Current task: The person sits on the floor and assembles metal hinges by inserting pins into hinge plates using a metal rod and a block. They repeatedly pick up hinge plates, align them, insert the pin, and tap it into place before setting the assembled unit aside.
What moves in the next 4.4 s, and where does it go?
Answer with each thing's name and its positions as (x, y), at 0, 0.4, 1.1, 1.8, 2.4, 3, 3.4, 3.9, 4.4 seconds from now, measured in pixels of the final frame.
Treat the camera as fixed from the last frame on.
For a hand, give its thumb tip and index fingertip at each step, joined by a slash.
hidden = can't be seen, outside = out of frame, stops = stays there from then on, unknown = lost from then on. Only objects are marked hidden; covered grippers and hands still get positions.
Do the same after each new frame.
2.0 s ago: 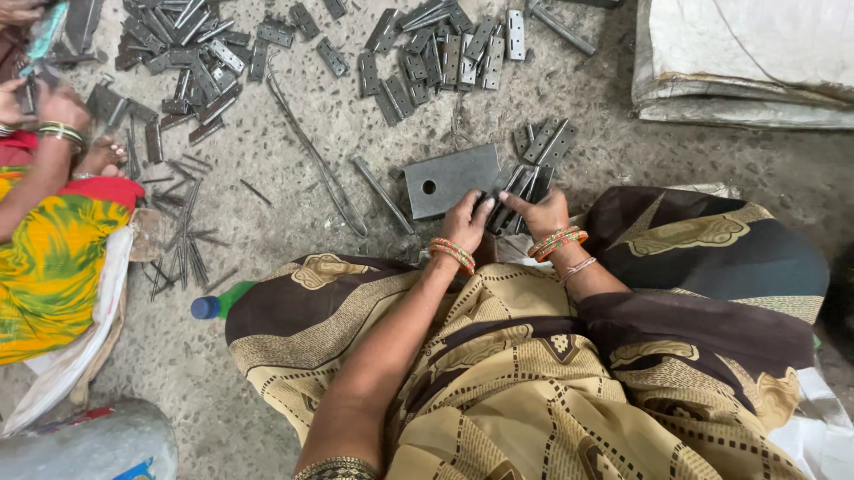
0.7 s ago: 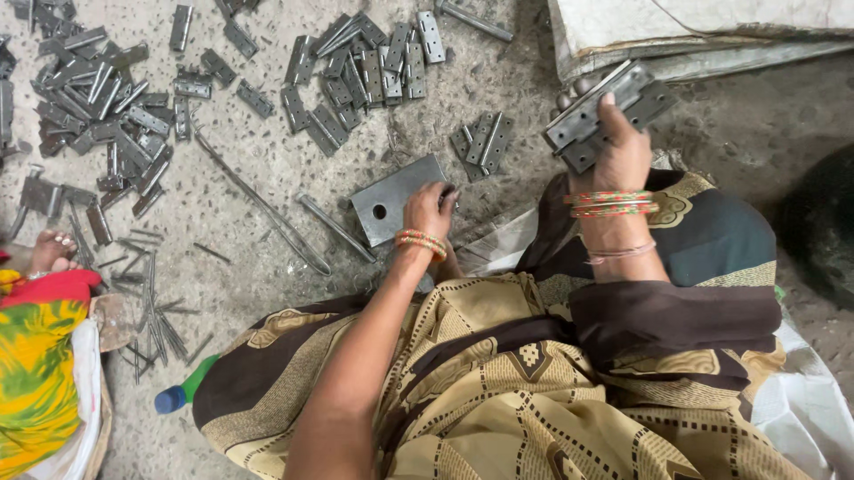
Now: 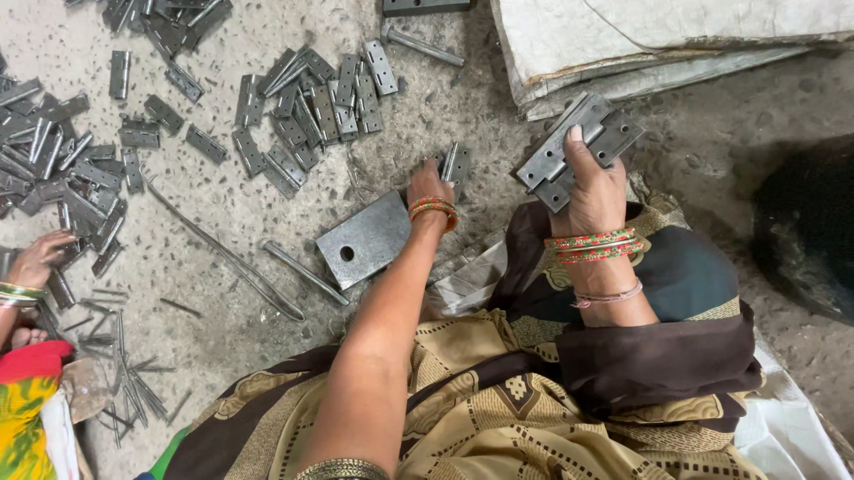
stack of metal hinges: (578, 149) (554, 152) (560, 151) (575, 112) (480, 164) (460, 183) (425, 195) (423, 210) (417, 201)
metal hinge: (410, 188) (407, 170) (437, 161) (463, 153) hidden hidden hidden hidden hidden
left hand: (449, 180)/(433, 163) (408, 173)/(402, 170) (441, 174)/(414, 163) (448, 160)/(437, 149) (461, 136)/(448, 123) (451, 206)/(429, 191) (423, 220)/(404, 201) (418, 226)/(400, 204) (396, 221)/(378, 197)
right hand: (575, 133)/(576, 126) (548, 134)/(553, 127) (561, 133)/(559, 127) (570, 88)/(566, 85) (500, 121)/(483, 135) (455, 170)/(453, 181) (417, 189)/(422, 185) (415, 223)/(409, 199) (414, 219)/(404, 198)

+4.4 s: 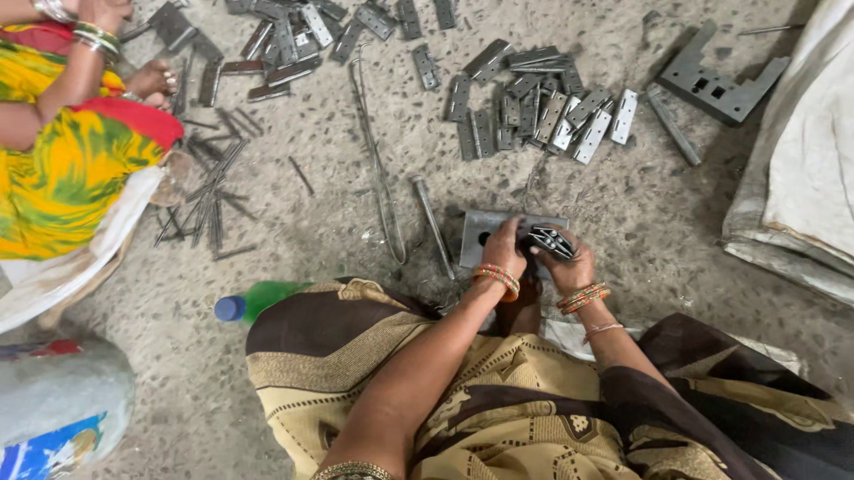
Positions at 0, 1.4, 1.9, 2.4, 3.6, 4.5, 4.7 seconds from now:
long steel bolt: (435, 229) (397, 169) (475, 196) (520, 229) (547, 222) (538, 224) (539, 208)
stack of metal hinges: (547, 241) (524, 238) (533, 235) (540, 236) (551, 233) stops
left hand: (514, 243)/(518, 214) (436, 218)/(438, 212) (467, 235)/(465, 231) (501, 258)/(496, 245) (519, 264)/(517, 244) (513, 254)/(509, 239) (512, 250)/(509, 234)
right hand: (531, 253)/(538, 231) (508, 243)/(519, 223) (512, 237)/(523, 217) (516, 241)/(529, 220) (526, 237)/(538, 215) stops

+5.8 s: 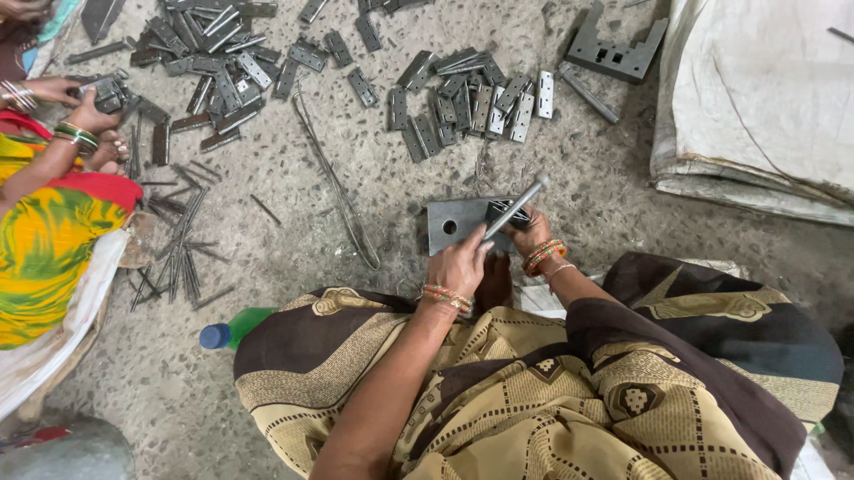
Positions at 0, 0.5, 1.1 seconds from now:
long steel bolt: (512, 211) (510, 204) (493, 212)

